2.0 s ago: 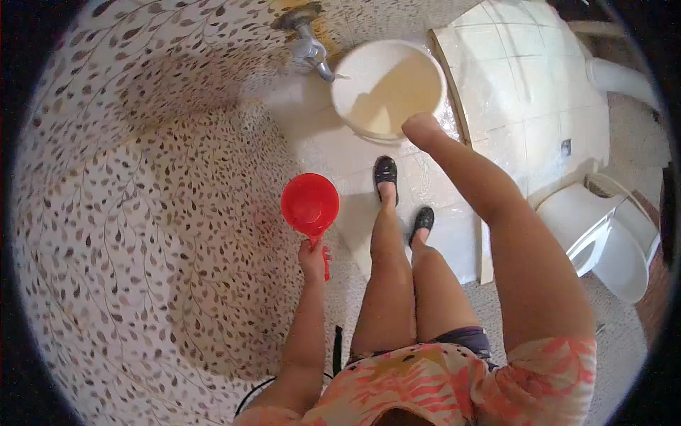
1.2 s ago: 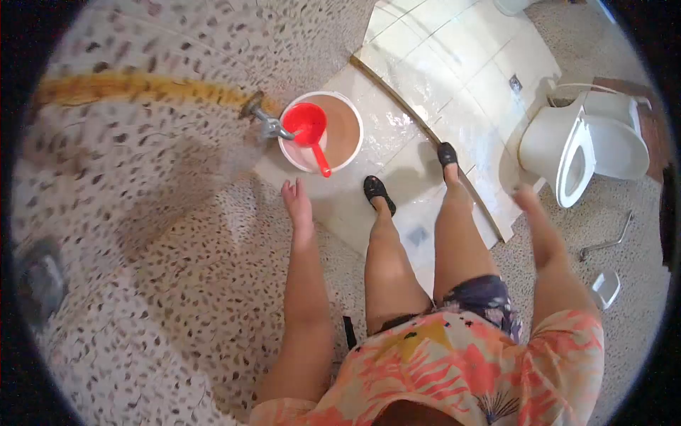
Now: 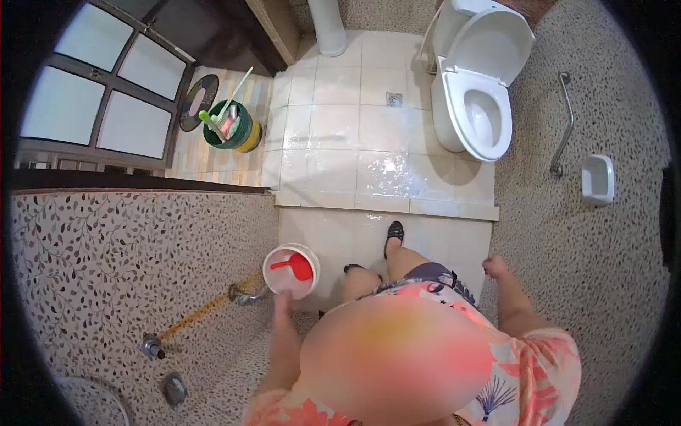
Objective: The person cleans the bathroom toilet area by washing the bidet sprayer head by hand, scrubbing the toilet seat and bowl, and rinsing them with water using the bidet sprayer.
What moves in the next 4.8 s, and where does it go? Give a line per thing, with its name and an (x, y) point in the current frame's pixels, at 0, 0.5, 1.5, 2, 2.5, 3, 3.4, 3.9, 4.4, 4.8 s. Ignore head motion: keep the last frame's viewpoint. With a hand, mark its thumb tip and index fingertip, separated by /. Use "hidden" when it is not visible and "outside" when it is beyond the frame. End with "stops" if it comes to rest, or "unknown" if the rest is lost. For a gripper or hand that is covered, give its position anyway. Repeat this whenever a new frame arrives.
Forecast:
white bidet sprayer: hidden hidden outside (504, 17) (525, 64) (530, 64) (503, 18) (526, 4) (545, 20) (560, 45)
left hand: (292, 286)/(291, 286) (327, 170)/(324, 172) outside (505, 19)/(501, 15) (523, 61)/(519, 63) (529, 61)/(518, 59) (505, 18)/(493, 18) outside/(513, 2) (546, 19)/(533, 20) (562, 43)/(550, 45)
right hand: (484, 263)/(483, 265) (486, 216)/(484, 217) (489, 87)/(488, 90) (519, 10)/(515, 13) (532, 78)/(527, 76) (542, 76)/(535, 61) (494, 53)/(491, 55) (395, 222)/(395, 225) (467, 195)/(466, 200) (498, 230)/(496, 235)

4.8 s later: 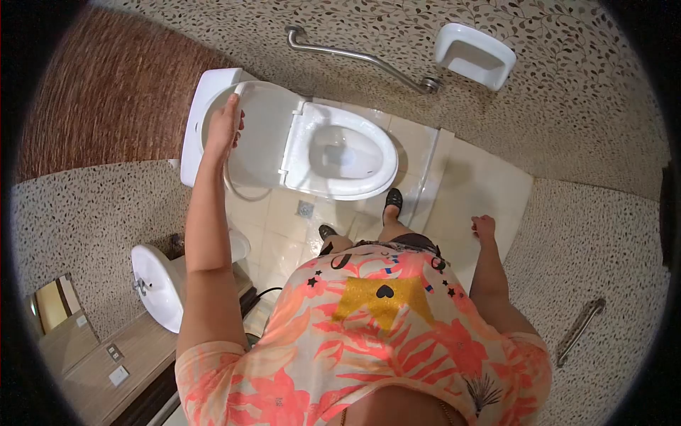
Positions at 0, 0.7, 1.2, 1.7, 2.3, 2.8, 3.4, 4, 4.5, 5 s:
white bidet sprayer: (237, 94) (342, 111) (283, 69) (289, 72) (304, 77) (332, 88) (387, 102) (402, 97) (415, 114) (433, 130)
left hand: (234, 94)/(243, 116) (341, 113)/(340, 122) (282, 66)/(286, 84) (286, 66)/(293, 80) (302, 67)/(306, 81) (332, 77)/(334, 91) (383, 94)/(388, 108) (396, 93)/(399, 108) (414, 106)/(409, 122) (433, 122)/(423, 134)
right hand: (472, 217)/(475, 222) (474, 220)/(477, 223) (475, 239)/(479, 244) (468, 238)/(474, 243) (460, 243)/(466, 248) (462, 249)/(468, 254) (452, 255)/(457, 260) stops

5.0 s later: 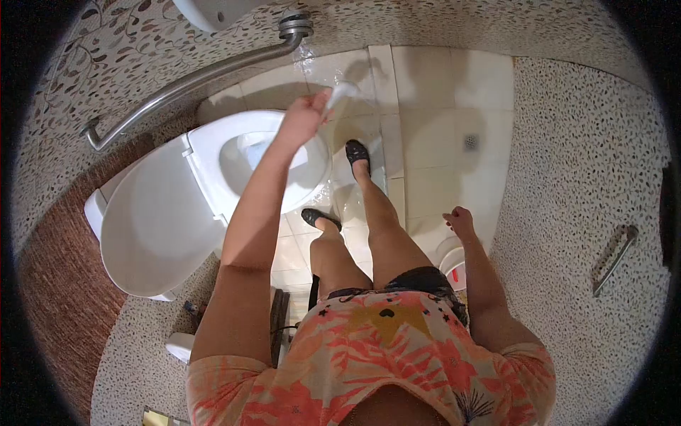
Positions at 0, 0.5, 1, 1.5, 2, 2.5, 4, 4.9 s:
white bidet sprayer: (336, 97) (386, 139) (321, 65) (371, 102) (399, 250) (375, 199) (356, 273) (377, 257)
left hand: (327, 89)/(326, 110) (383, 135)/(370, 143) (318, 68)/(321, 82) (367, 97)/(357, 112) (395, 257)/(382, 253) (369, 205)/(366, 191) (373, 222)/(370, 226) (358, 275)/(356, 265)
right hand: (444, 215)/(452, 220) (433, 227)/(441, 231) (434, 226)/(442, 231) (434, 234)/(442, 238) (405, 229)/(403, 226) (413, 252)/(410, 248) (370, 271)/(356, 273) (398, 239)/(385, 241)

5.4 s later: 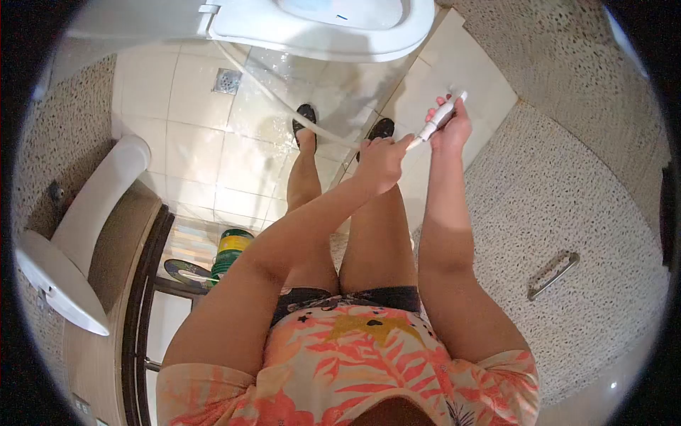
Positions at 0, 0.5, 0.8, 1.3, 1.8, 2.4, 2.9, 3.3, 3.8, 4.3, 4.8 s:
white bidet sprayer: (438, 117) (392, 155) (418, 146) (211, 226) (131, 171) hidden hidden (40, 197) hidden hidden hidden
left hand: (398, 156)/(411, 139) (365, 193)/(367, 171) (380, 198)/(382, 171) (181, 157)/(184, 144) (64, 316)/(61, 315) (62, 303)/(56, 308) (60, 298)/(56, 301) (62, 299)/(57, 299) (65, 301)/(63, 303) (67, 296)/(66, 297) (68, 299)/(68, 300)
right hand: (461, 101)/(449, 97) (410, 136)/(397, 136) (442, 127)/(425, 122) (224, 235)/(218, 214) (131, 176)/(138, 166) unknown

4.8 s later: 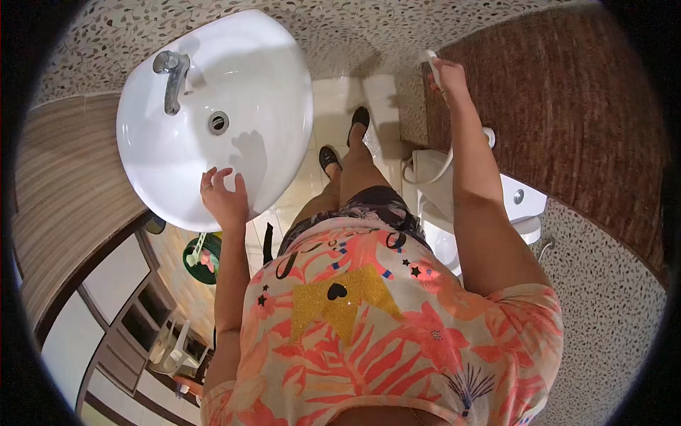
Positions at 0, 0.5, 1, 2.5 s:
white bidet sprayer: (434, 66) (436, 112) (433, 127) (445, 183)
left hand: (237, 177)/(229, 173) (238, 177)/(230, 171) (239, 177)/(230, 172) (258, 314)/(248, 312)
right hand: (433, 59)/(432, 61) (434, 103)/(433, 116) (436, 117)/(432, 126) (457, 182)/(443, 177)

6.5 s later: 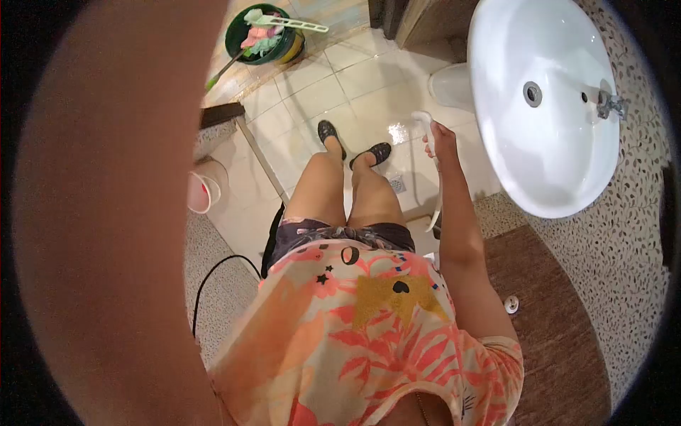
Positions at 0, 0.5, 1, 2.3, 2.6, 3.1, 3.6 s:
white bidet sprayer: hidden (453, 196) (341, 216) (313, 172) (288, 161) (268, 163) (270, 165)

